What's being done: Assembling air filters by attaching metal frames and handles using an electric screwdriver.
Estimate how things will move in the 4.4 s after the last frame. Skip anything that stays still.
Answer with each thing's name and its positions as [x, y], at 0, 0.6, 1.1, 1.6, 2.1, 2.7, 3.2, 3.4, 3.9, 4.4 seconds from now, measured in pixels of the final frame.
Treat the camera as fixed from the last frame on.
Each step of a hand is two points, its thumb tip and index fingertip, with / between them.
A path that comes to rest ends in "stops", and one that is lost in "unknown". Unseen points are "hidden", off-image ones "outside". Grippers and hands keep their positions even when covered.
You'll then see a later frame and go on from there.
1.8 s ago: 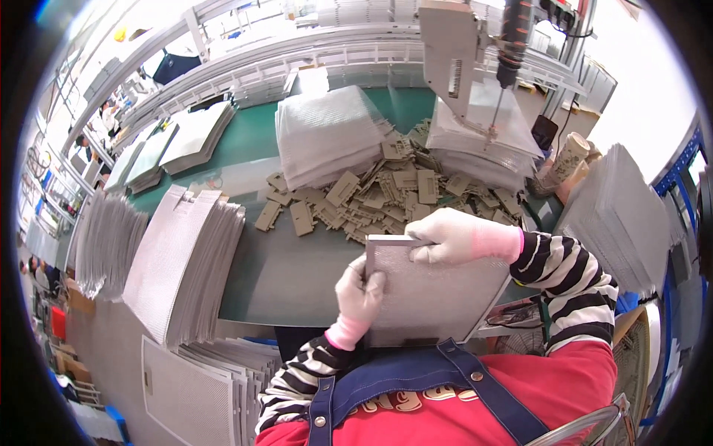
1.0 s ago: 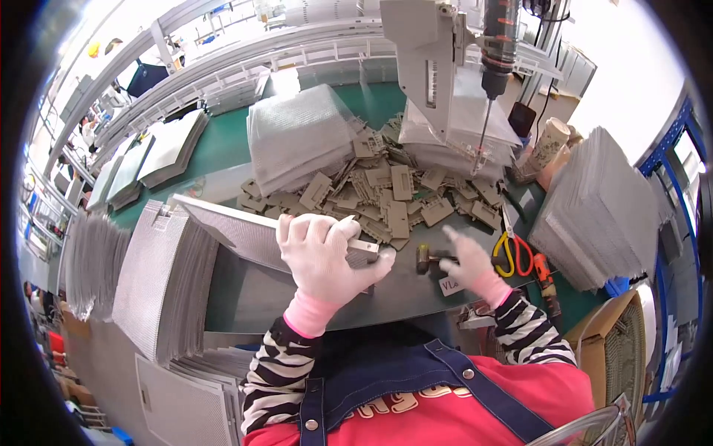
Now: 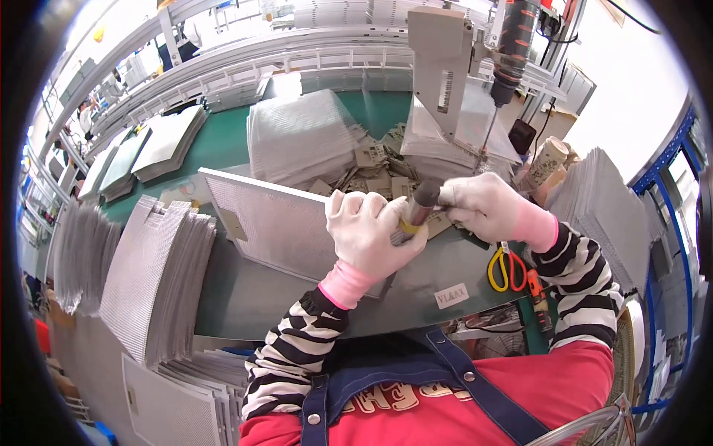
framed metal mesh filter: [290, 229] [284, 241] [319, 229] [312, 231] [314, 230] [308, 231] [305, 231] [300, 236] [298, 312] [399, 310]
small hammer: [437, 203] [456, 279] stops
electric screwdriver with screw feeder: [510, 58] [510, 58] [513, 60] [486, 60] [481, 57] [469, 94] [495, 103] [490, 104] [533, 86] [535, 83]
left hand: [414, 225]/[406, 209] [403, 233]/[397, 224] [439, 220]/[433, 217] [439, 224]/[432, 223] [442, 224]/[435, 219] [436, 231]/[428, 232] [439, 241]/[446, 231] [442, 240]/[440, 229] [182, 277]/[186, 267] [302, 275]/[302, 240]
right hand: [454, 219]/[437, 208] [470, 215]/[471, 195] outside outside outside [500, 13]/[460, 39] [563, 70]/[490, 41] [541, 84]/[491, 64] [559, 52]/[531, 38] [542, 75]/[529, 67]

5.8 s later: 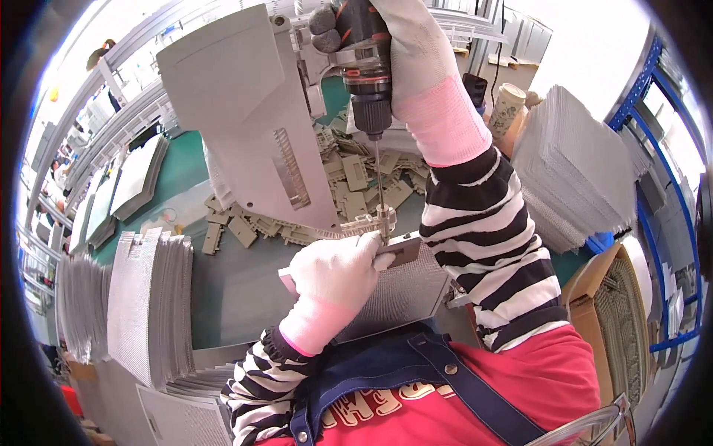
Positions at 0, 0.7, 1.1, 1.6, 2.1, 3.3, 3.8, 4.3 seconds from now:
framed metal mesh filter: [396, 292] [388, 297] [386, 301] [357, 298] [190, 301] [187, 425] stops
electric screwdriver with screw feeder: [365, 50] [342, 88] [332, 75] outside outside stops
notched metal mesh sheet: hidden hidden hidden hidden hidden [134, 303] [78, 334] [109, 386]
thin metal mesh sheet: hidden hidden hidden hidden hidden [417, 87] [429, 95] [463, 143]
left hand: [387, 262]/[369, 246] [377, 256]/[367, 244] [377, 249]/[369, 228] [290, 319]/[233, 298] [143, 376]/[146, 373] [170, 249]/[146, 232] [107, 251]/[67, 227] unknown
right hand: outside [388, 54]/[334, 69] [396, 60]/[341, 82] [444, 45]/[431, 35] [444, 105]/[441, 96] [480, 73]/[470, 69] [485, 94]/[482, 85] [532, 140]/[525, 128]

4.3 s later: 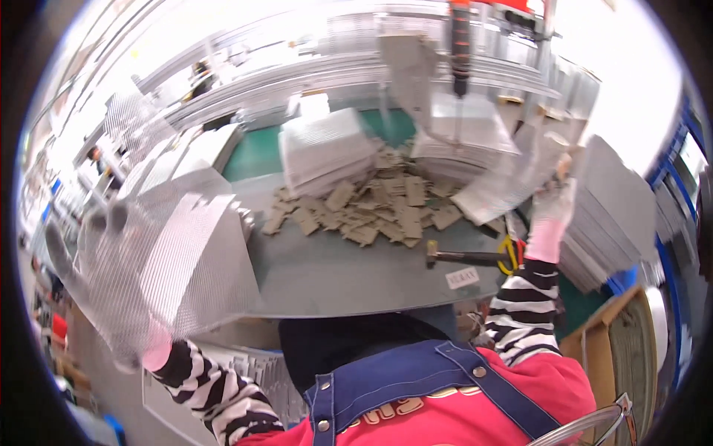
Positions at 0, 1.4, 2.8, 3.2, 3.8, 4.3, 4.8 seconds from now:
notched metal mesh sheet: [167, 265] [329, 269] [341, 254] [335, 275] stops
thin metal mesh sheet: [510, 178] [472, 220] hidden hidden hidden hidden hidden
left hand: [130, 333]/[75, 219] [222, 250]/[247, 228] [250, 199]/[286, 193] [245, 237]/[274, 223] [256, 233]/[288, 226] [257, 236]/[284, 225] [257, 233]/[280, 224]
right hand: [566, 180]/[562, 171] [508, 263]/[513, 249] [393, 230]/[393, 209] [364, 152]/[373, 129] [381, 129]/[381, 121] [392, 265]/[385, 252] [391, 268]/[387, 243]

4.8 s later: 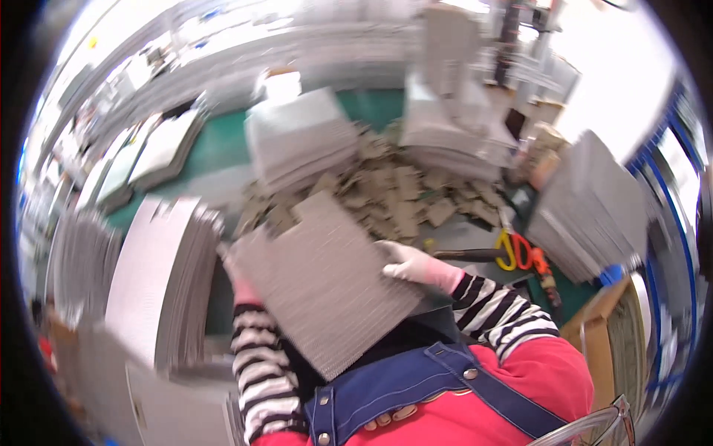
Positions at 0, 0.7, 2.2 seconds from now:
thin metal mesh sheet: [457, 117] [459, 114] [431, 104]
left hand: [223, 240]/[250, 227] [207, 243]/[243, 222] [210, 245]/[244, 229]
right hand: [383, 270]/[375, 241] [493, 109]/[508, 101] [481, 110]/[479, 99]

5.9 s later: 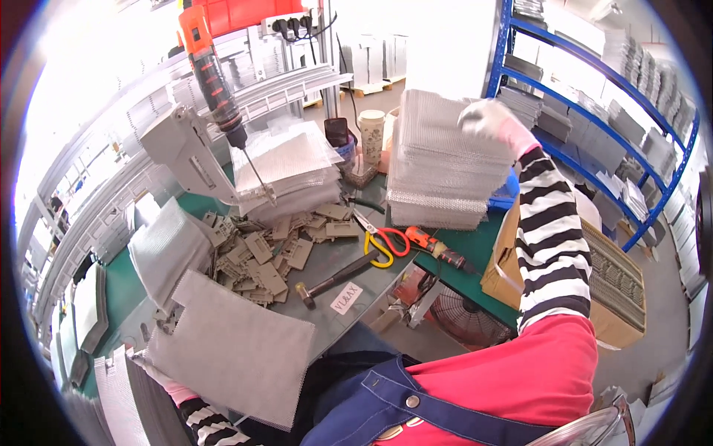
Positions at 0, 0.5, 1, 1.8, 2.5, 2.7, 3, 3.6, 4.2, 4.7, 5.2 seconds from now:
notched metal mesh sheet: hidden hidden hidden [224, 350] [247, 349] [248, 336] [237, 339] [246, 349] [241, 346] [245, 349] [247, 348]
thin metal mesh sheet: [451, 139] [470, 139] [499, 118] hidden hidden hidden hidden hidden hidden hidden hidden
beige plastic handle: hidden hidden hidden hidden hidden hidden [298, 239] [199, 281] [190, 283] [202, 297] [206, 305]
right hand: [474, 136]/[467, 125] [513, 140]/[523, 111] [519, 92]/[519, 71] [277, 317]/[269, 292] [343, 321]/[344, 315] [304, 266]/[303, 264] [309, 245]/[297, 228] [208, 275]/[218, 275] [200, 274]/[207, 277] [203, 286]/[209, 285] [206, 290]/[211, 284]

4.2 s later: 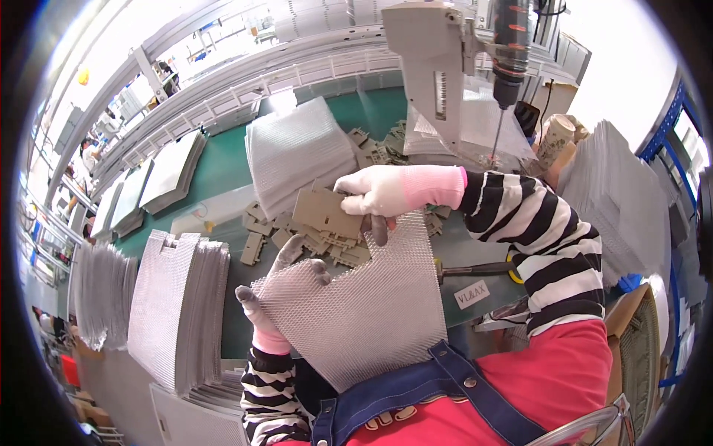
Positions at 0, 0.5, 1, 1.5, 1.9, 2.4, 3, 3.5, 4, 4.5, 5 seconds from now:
beige plastic handle: [328, 212] [336, 234] [333, 242] [328, 256] [352, 254] [363, 273] [345, 260] [352, 256] [354, 254] [357, 255] [349, 266]
long metal frame strip: hidden hidden hidden hidden hidden hidden hidden hidden hidden [252, 57] [267, 229]
left hand: [234, 291]/[299, 242] [273, 268]/[269, 226] [303, 263]/[301, 254] [294, 271]/[301, 251] [335, 282]/[329, 260] [309, 294]/[310, 261] [266, 274]/[275, 270] [259, 267]/[289, 262] [264, 260]/[294, 257] [266, 266]/[292, 262] [261, 283]/[283, 275]
right hand: [349, 209]/[351, 212] [347, 225]/[350, 223] [344, 228]/[349, 220] [377, 236]/[366, 228] [382, 237]/[376, 228] [369, 271]/[342, 265] [358, 46]/[355, 39] [325, 57]/[322, 35] [325, 49]/[322, 37] [330, 31]/[329, 28] [330, 201]/[321, 193]

